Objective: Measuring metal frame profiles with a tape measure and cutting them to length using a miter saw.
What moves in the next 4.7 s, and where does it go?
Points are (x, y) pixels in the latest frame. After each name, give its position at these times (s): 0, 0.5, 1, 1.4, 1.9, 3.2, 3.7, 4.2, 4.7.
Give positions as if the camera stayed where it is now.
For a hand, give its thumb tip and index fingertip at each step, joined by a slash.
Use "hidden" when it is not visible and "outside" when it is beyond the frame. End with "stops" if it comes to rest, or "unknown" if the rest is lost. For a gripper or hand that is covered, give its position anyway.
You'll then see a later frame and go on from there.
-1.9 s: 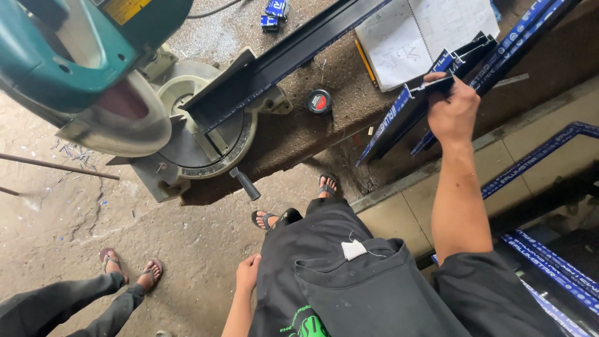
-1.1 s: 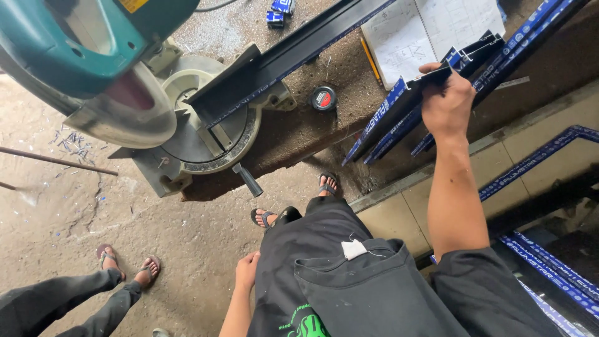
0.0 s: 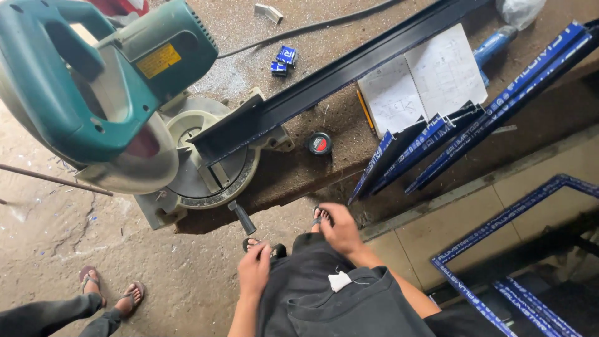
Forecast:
long black metal profile: (351, 67) (351, 67) (351, 67) (351, 67) (351, 67) (255, 149) (196, 179) (197, 170) (163, 195)
black and red tape measure: (320, 143) (320, 143) (320, 143) (320, 143) (320, 143) (320, 143) (308, 174) (293, 212) (195, 270)
white spiral notebook: (402, 92) (402, 92) (409, 87) (393, 91) (389, 101) stops
left hand: (267, 249)/(269, 245) (319, 191)/(322, 183) (261, 254)/(262, 259) (262, 258)/(262, 262) (312, 152)/(315, 145) (209, 235)/(178, 213) (142, 249)/(114, 224) (133, 241)/(106, 219) (168, 258)/(166, 246)
right hand: (323, 218)/(321, 206) (451, 164)/(449, 156) (450, 98)/(452, 95) (442, 121)/(441, 98) (493, 91)/(456, 90) (321, 202)/(320, 199) (306, 158)/(307, 134) (299, 204)/(297, 202) (186, 286)/(194, 260)

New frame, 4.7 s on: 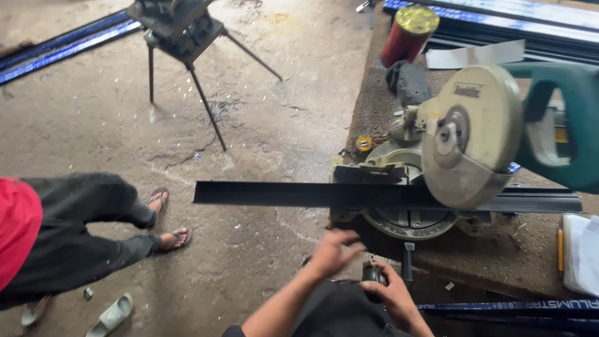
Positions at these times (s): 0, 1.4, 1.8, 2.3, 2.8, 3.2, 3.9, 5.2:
long black metal profile: (386, 197) (386, 197) (386, 197) (386, 197) (357, 189) (330, 188) (346, 188) (358, 187)
black and red tape measure: (373, 275) (488, 237) (483, 244) (481, 242) (487, 227) (531, 233) (533, 229) (539, 228)
left hand: (363, 249)/(359, 237) (192, 192)/(190, 196) (167, 178)/(168, 181) (352, 226)/(354, 213) (360, 208)/(366, 201) (327, 204)/(332, 197) (400, 223)/(410, 208) (468, 207)/(454, 207)
right hand: (364, 285)/(369, 266) (480, 225)/(494, 225) (470, 222)/(485, 224) (464, 219)/(477, 218) (467, 218)/(481, 215) (505, 220)/(517, 217) (508, 215)/(511, 208) (513, 231)/(534, 215)

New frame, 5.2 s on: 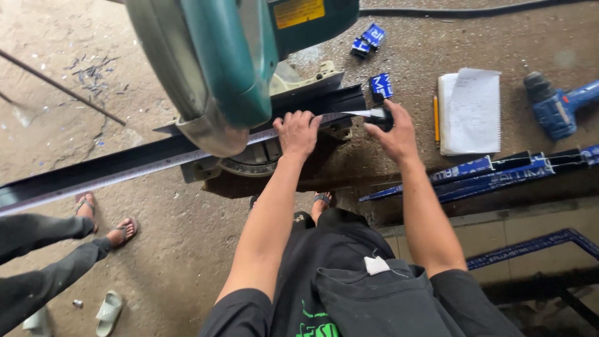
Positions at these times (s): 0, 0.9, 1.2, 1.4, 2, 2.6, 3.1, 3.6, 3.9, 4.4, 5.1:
long black metal profile: (178, 148) (166, 148) (166, 149) (166, 150) (165, 150) (167, 149) (164, 154) (193, 147) (189, 144) (186, 140) (154, 153)
thin metal scriber: hidden (352, 163) (339, 133) (332, 128) (331, 128) (331, 128) (333, 131) hidden hidden hidden hidden
right hand: (365, 128)/(385, 100) (348, 162)/(347, 155) (336, 133)/(340, 126) (329, 130)/(330, 125) (331, 129)/(331, 127) (333, 130)/(331, 128) (334, 130)/(333, 129) (335, 128)/(335, 125) (324, 137)/(323, 134) (326, 140)/(326, 136) (345, 132)/(345, 131)

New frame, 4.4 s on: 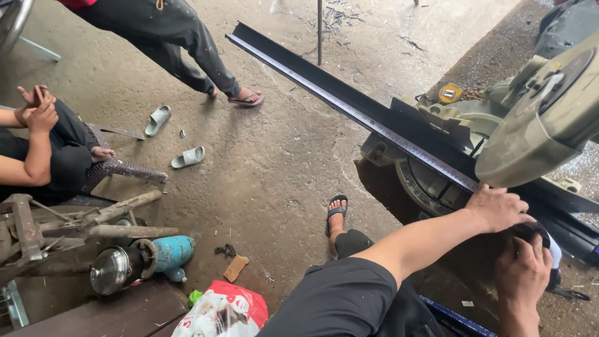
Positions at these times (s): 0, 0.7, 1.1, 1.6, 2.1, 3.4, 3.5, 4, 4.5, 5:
long black metal profile: (407, 129) (375, 115) (379, 118) (391, 127) (397, 129) (386, 121) (384, 120) (387, 125) (408, 131) (390, 128)
black and red tape measure: (595, 286) (595, 286) (595, 286) (595, 286) (595, 286) (595, 286) (595, 286) (545, 286) (563, 281) (574, 288)
thin metal scriber: hidden hidden (539, 246) (542, 244) (544, 245) (511, 279) (495, 284) hidden hidden hidden
left hand: (536, 219)/(518, 214) (536, 228)/(517, 221) (534, 228)/(514, 223) (532, 228)/(512, 223) (539, 230)/(521, 214) (533, 230)/(513, 225) stops
right hand: (512, 242)/(513, 239) (546, 258)/(545, 256) (535, 247)/(535, 244) (536, 246)/(535, 243) (537, 246)/(534, 244) (501, 282)/(502, 285) (489, 288)/(487, 289) (518, 276)/(568, 287) (547, 277)/(578, 276) (552, 283)/(587, 279)

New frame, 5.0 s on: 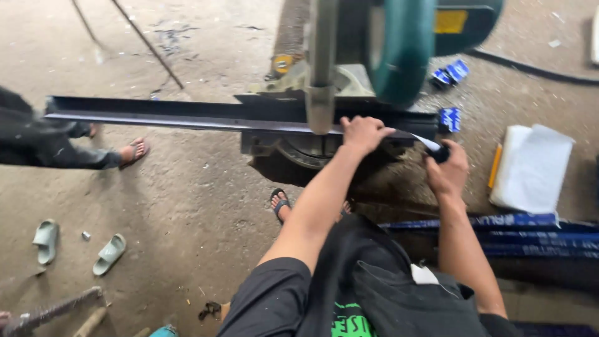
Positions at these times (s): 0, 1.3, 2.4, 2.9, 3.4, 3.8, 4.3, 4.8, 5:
long black metal profile: (248, 113) (239, 115) (238, 121) (209, 111) (207, 113) (196, 110) (189, 112) (181, 110) (171, 110)
black and red tape measure: (439, 153) (424, 177) hidden hidden hidden (407, 212) (418, 164) stops
teal and beige miter saw: (356, 56) (356, 56) (356, 56) (356, 56) (356, 56) (356, 56) (356, 56) (394, 32) (362, 58)
left hand: (392, 128)/(384, 132) (360, 147)/(376, 139) (306, 146)/(319, 124) (294, 139)/(309, 120) (285, 134)/(301, 123) (284, 125)/(298, 119) (291, 127)/(304, 119) (295, 126)/(307, 119) (296, 128)/(310, 117)
right hand: (429, 157)/(444, 140) (421, 167)/(433, 165) unknown

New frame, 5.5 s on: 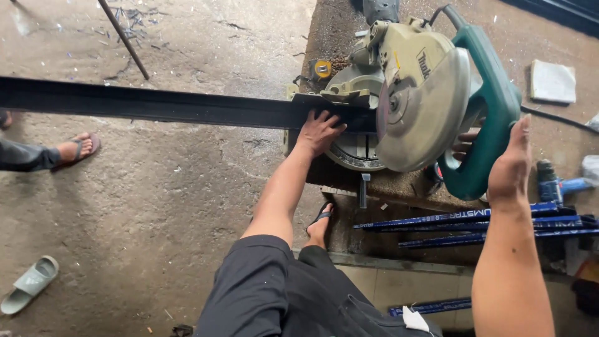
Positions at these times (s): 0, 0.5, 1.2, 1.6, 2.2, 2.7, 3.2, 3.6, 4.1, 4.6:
teal and beige miter saw: (431, 103) (422, 104) (411, 108) stops
right hand: (527, 118)/(470, 119) (513, 122)/(465, 138) (492, 133)/(462, 138) (491, 137)/(457, 143) (488, 138)/(460, 139) (490, 137)/(460, 138) (485, 140)/(456, 141) (487, 138)/(457, 140) (484, 139)/(454, 142) (487, 137)/(448, 141)

